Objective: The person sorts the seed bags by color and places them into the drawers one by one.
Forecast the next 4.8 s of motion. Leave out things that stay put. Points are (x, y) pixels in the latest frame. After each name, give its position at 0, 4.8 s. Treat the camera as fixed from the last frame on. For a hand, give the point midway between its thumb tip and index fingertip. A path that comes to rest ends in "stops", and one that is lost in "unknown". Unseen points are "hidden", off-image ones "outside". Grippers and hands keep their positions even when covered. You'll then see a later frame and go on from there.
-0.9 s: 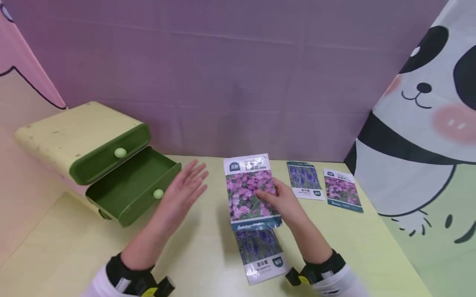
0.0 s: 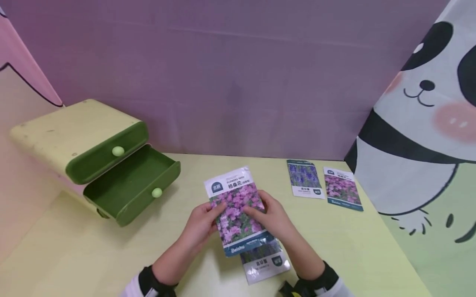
pink flower seed packet: (238, 211) (145, 173)
pink flower seed packet: (342, 189) (351, 172)
left hand: (228, 202) (130, 161)
right hand: (246, 200) (362, 175)

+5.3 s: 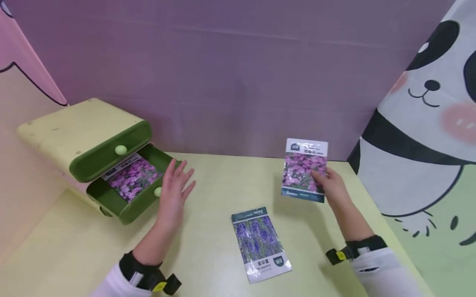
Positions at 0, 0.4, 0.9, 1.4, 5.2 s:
pink flower seed packet: hidden (258, 195) (243, 206) (236, 214) hidden

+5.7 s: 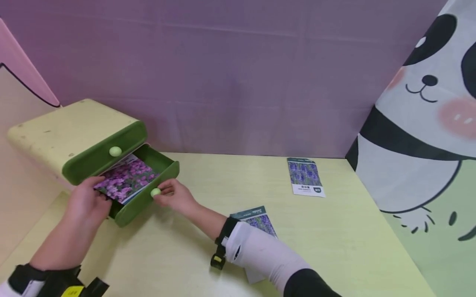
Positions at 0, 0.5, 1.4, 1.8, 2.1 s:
pink flower seed packet: (126, 179) (134, 178) (117, 181) stops
green lower drawer with round knob: (140, 190) (140, 190) (133, 187) (131, 185) hidden
left hand: (103, 173) (131, 166) (92, 124) (94, 125) unknown

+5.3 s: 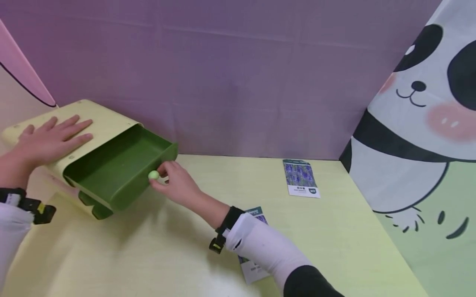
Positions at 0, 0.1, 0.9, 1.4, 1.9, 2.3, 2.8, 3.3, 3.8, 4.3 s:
purple flower seed packet: (251, 264) (251, 264) (251, 264) (253, 244) (250, 241) (248, 242) (257, 226) (257, 209) (247, 201) (242, 208)
right hand: (156, 179) (155, 179) (236, 201) (258, 235) (259, 235) (260, 240) (268, 224) (265, 211) (254, 203) (250, 204)

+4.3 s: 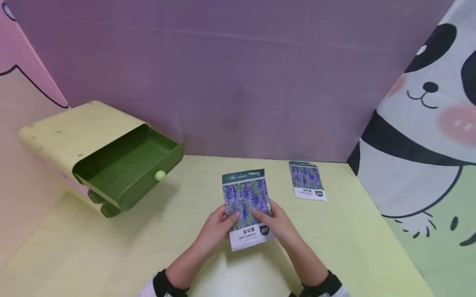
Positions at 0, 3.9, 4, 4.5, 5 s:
purple flower seed packet: (248, 209) (133, 160) stops
purple flower seed packet: (307, 180) (306, 179) (307, 179) (313, 170) (292, 170)
left hand: (241, 208) (112, 151) (110, 152) (129, 138) (192, 160)
right hand: (255, 205) (315, 183) (317, 183) (326, 171) (307, 169)

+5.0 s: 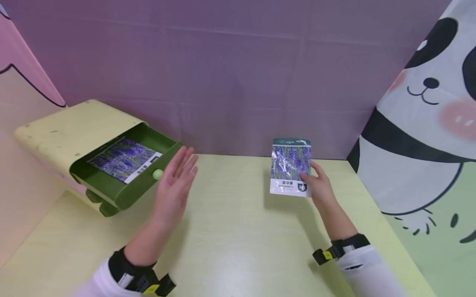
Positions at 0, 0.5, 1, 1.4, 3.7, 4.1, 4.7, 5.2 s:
purple flower seed packet: (291, 167) (254, 194) (241, 209) (235, 213) (131, 157) (120, 155) stops
left hand: (190, 159) (221, 189) (230, 199) (231, 204) (101, 155) (103, 148) (89, 106) (101, 124)
right hand: (306, 167) (271, 190) (259, 202) (254, 203) (160, 173) stops

